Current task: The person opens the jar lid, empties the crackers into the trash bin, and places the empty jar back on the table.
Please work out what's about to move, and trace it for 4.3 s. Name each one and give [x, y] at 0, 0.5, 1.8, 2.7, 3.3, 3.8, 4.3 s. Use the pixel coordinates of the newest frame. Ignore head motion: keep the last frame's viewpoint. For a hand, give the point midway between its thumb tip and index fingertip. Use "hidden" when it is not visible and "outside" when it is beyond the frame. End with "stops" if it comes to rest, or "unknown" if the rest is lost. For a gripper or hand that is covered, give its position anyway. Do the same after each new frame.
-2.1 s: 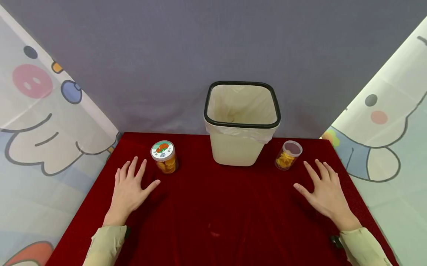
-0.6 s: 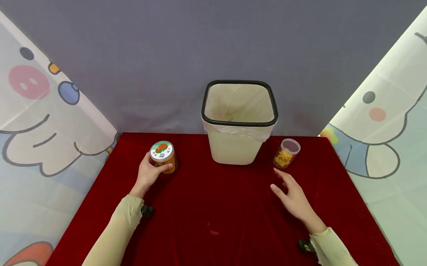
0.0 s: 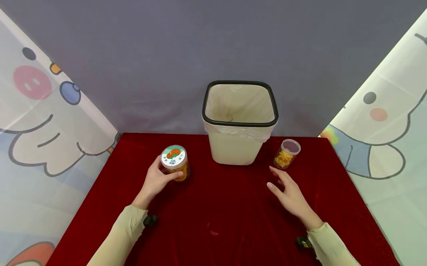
clear plastic jar of crackers: [177, 165] [193, 172] [226, 191] [232, 191] stops
round jar lid with orange fruit label: [173, 156] [191, 163] [227, 183] [233, 184] stops
left hand: [173, 164] [191, 172] [227, 192] [233, 192] stops
right hand: [271, 177] [263, 174] [240, 182] [234, 186] stops

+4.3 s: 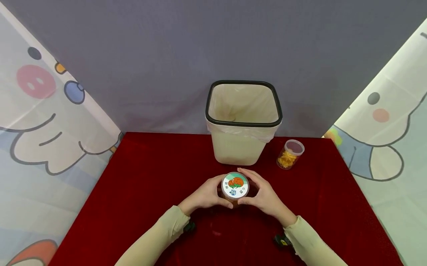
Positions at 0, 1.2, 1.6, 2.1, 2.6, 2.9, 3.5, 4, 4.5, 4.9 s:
right hand: [238, 188] [243, 189] [239, 189] [235, 188] [231, 189] [233, 189] [238, 189] [245, 189] [251, 188] [250, 193]

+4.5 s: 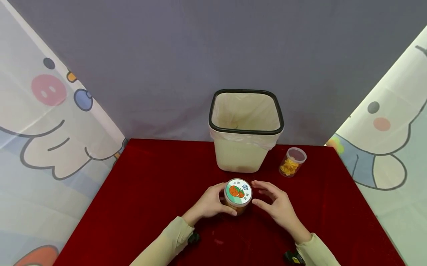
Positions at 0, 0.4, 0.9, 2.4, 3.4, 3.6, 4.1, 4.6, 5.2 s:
right hand: [254, 194] [253, 198] [248, 198] [239, 193] [252, 192] [254, 192] [253, 193] [244, 194] [234, 198]

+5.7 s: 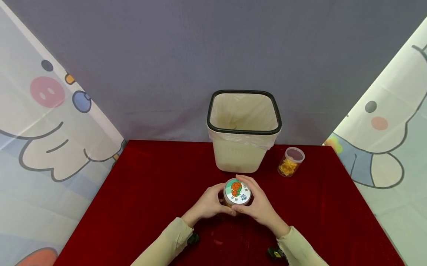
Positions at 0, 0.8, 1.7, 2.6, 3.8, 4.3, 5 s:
round jar lid with orange fruit label: [238, 191] [238, 191] [245, 185] [266, 184] [265, 199] stops
right hand: [234, 195] [236, 195] [245, 189] [268, 186] [266, 200] [268, 199] [274, 184]

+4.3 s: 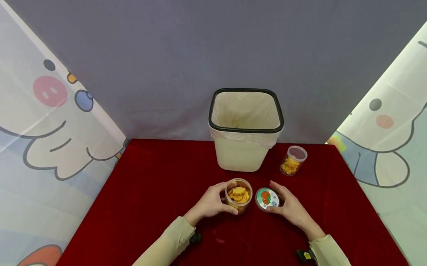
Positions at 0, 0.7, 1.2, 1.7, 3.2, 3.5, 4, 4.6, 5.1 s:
clear plastic jar of crackers: [238, 197] [238, 197] [238, 197] [238, 197] [239, 198] [239, 198] [231, 192] [207, 170] [192, 149]
left hand: [239, 199] [239, 199] [239, 199] [239, 200] [239, 200] [239, 200] [231, 193] [206, 171] [191, 149]
right hand: [270, 198] [275, 183] [279, 166] [284, 145] [275, 114] stops

